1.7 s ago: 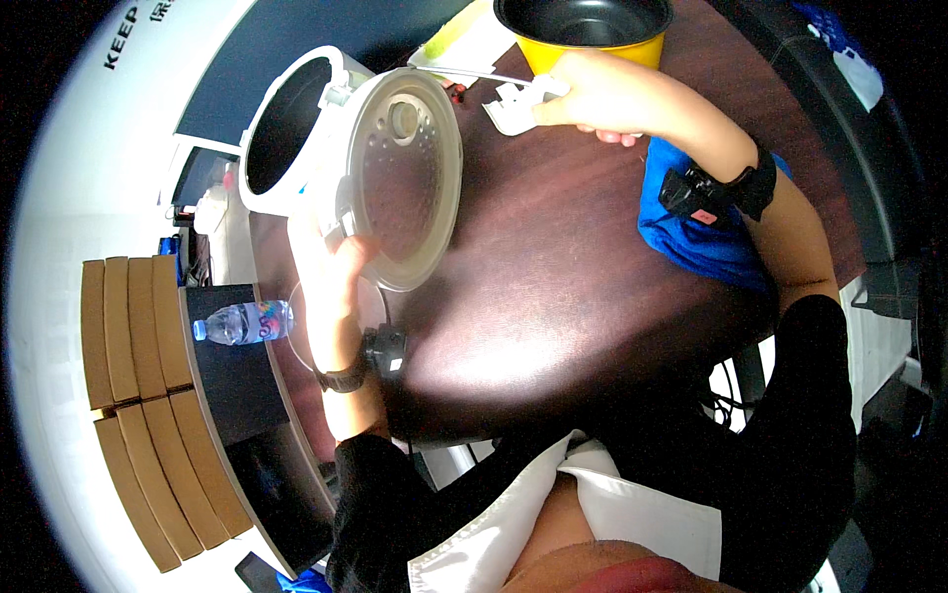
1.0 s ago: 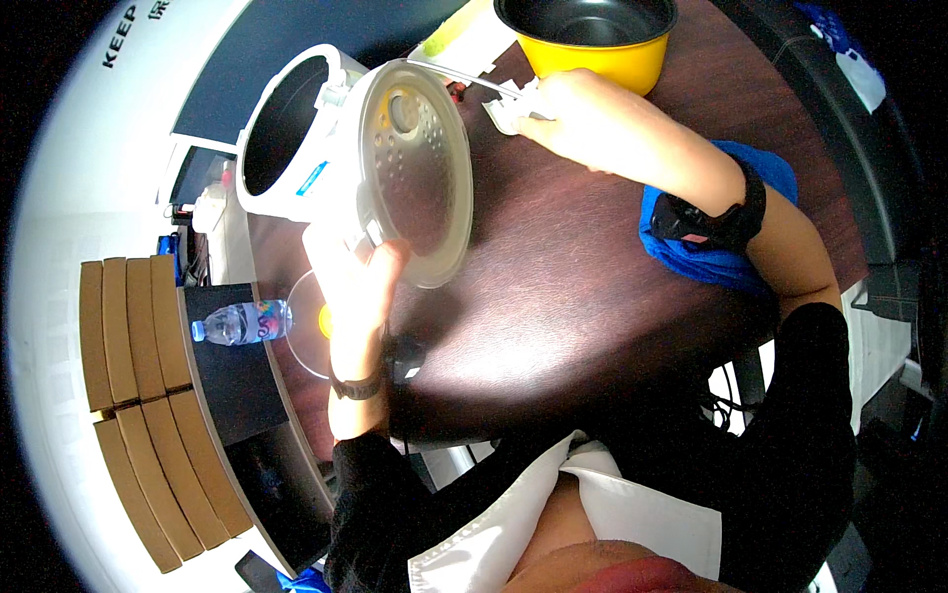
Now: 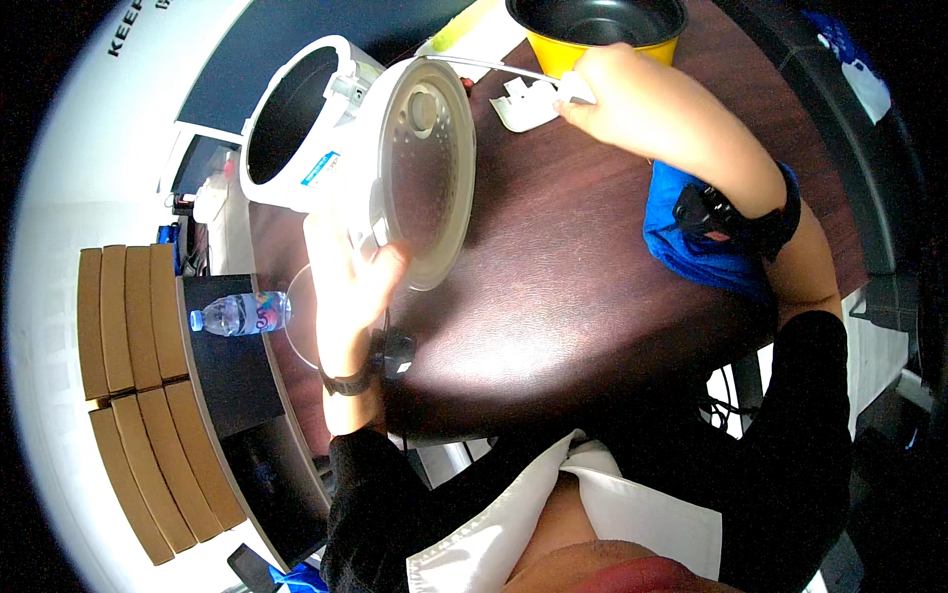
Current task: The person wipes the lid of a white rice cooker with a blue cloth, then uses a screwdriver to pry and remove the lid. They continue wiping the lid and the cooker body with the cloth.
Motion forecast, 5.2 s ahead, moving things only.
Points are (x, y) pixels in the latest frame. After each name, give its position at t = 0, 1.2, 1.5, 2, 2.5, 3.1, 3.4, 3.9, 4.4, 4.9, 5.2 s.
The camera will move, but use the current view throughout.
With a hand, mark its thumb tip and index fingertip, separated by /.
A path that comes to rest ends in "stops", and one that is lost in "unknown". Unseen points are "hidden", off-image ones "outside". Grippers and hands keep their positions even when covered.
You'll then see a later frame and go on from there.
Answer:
white rice cooker lid: (413, 172) (439, 173) (439, 189) (417, 169) (391, 186) (382, 200) (386, 201) (388, 204) (393, 210) (401, 193) (403, 190)
white-handled screwdriver: (550, 79) (651, 63) (619, 148) (595, 61) (477, 65) (552, 137) (539, 143) (544, 133) (495, 112) (491, 91) (483, 82)
left hand: (408, 245)/(356, 162) (396, 270)/(382, 165) (390, 276)/(390, 167) (354, 253)/(340, 174) (321, 289)/(318, 191) (310, 195)/(322, 174) (338, 196)/(325, 155) (352, 201)/(332, 160) (359, 194)/(341, 164) (364, 176)/(340, 133) (361, 175)/(343, 123)
right hand: (558, 105)/(588, 89) (695, 93)/(714, 96) (669, 147)/(673, 133) (561, 96)/(575, 108) (451, 102)/(444, 83) (543, 166)/(576, 158) (529, 173)/(567, 160) (532, 162)/(579, 140) (499, 133)/(552, 132) (475, 106)/(516, 121) (478, 89)/(509, 94)

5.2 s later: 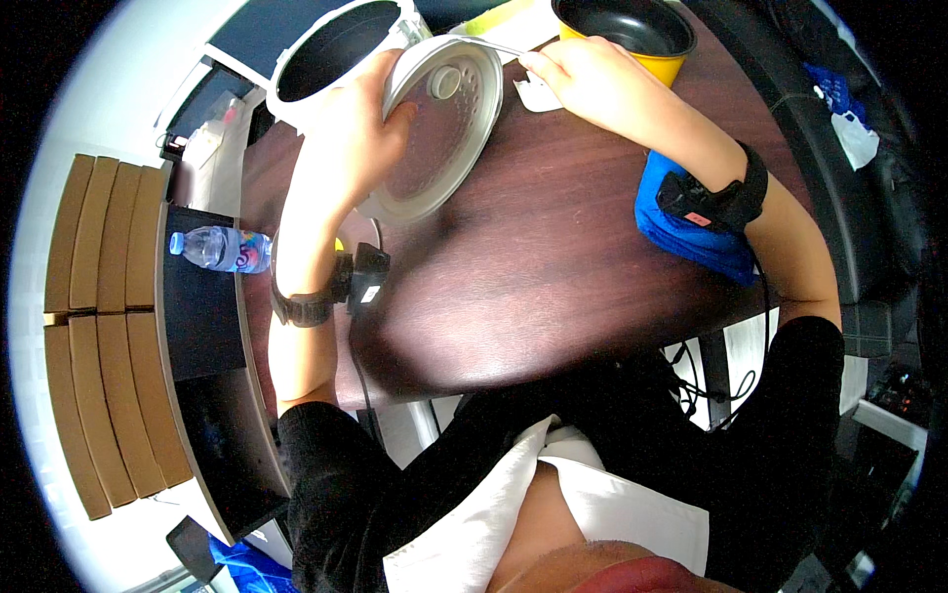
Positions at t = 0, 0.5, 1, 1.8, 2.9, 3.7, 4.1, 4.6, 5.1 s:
white rice cooker lid: (436, 127) (429, 128) (443, 125) (468, 119) (468, 145) (474, 141) (453, 141) (437, 148) (445, 149)
white-handled screwdriver: (526, 55) (518, 48) (533, 26) (581, 33) (585, 104) (595, 109) (613, 103) (585, 116) (585, 115)
left hand: (402, 106)/(399, 58) (402, 103)/(393, 58) (423, 106)/(417, 55) (478, 121)/(450, 62) (490, 167)/(477, 106) (479, 170)/(477, 108) (432, 178)/(427, 118) (409, 185)/(406, 123) (431, 201)/(418, 125)
right hand: (524, 57)/(542, 71) (519, 60)/(530, 63) (566, 44)/(548, 34) (585, 56)/(544, 60) (603, 104)/(658, 112) (617, 113)/(646, 131) (614, 103)/(651, 108) (594, 121)/(651, 130) (592, 116)/(638, 125)

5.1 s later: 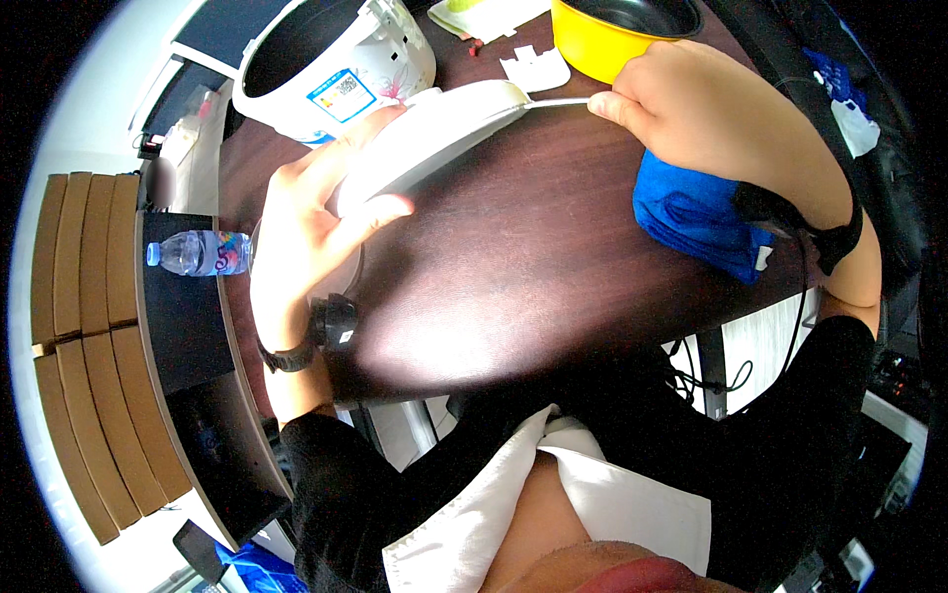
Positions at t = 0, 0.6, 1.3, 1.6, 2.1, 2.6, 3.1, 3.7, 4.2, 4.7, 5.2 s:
white rice cooker lid: (427, 142) (418, 139) (414, 135) (416, 133) (417, 131) (422, 128) (420, 131) (407, 133) (397, 137) stops
white-handled screwdriver: (587, 101) (562, 89) (494, 86) (499, 82) (515, 80) (523, 72) (513, 83) (514, 92) (523, 104) (512, 105) (509, 98)
left hand: (413, 203)/(396, 116) (378, 178)/(385, 110) (407, 123)/(356, 84) (419, 113)/(364, 90) (420, 108)/(359, 86) (439, 122)/(380, 86) (429, 130)/(388, 91) (402, 111)/(350, 87) (388, 119)/(339, 95) (389, 118)/(338, 97) (386, 120)/(336, 102)
right hand: (596, 103)/(646, 113) (600, 105)/(631, 107) (524, 99)/(556, 88) (542, 102)/(563, 83) (538, 89)/(571, 89) (547, 72)/(620, 82) (530, 79)/(613, 66) (521, 101)/(566, 106) (527, 112)/(570, 131) (516, 115)/(563, 132) (515, 107)/(557, 132)

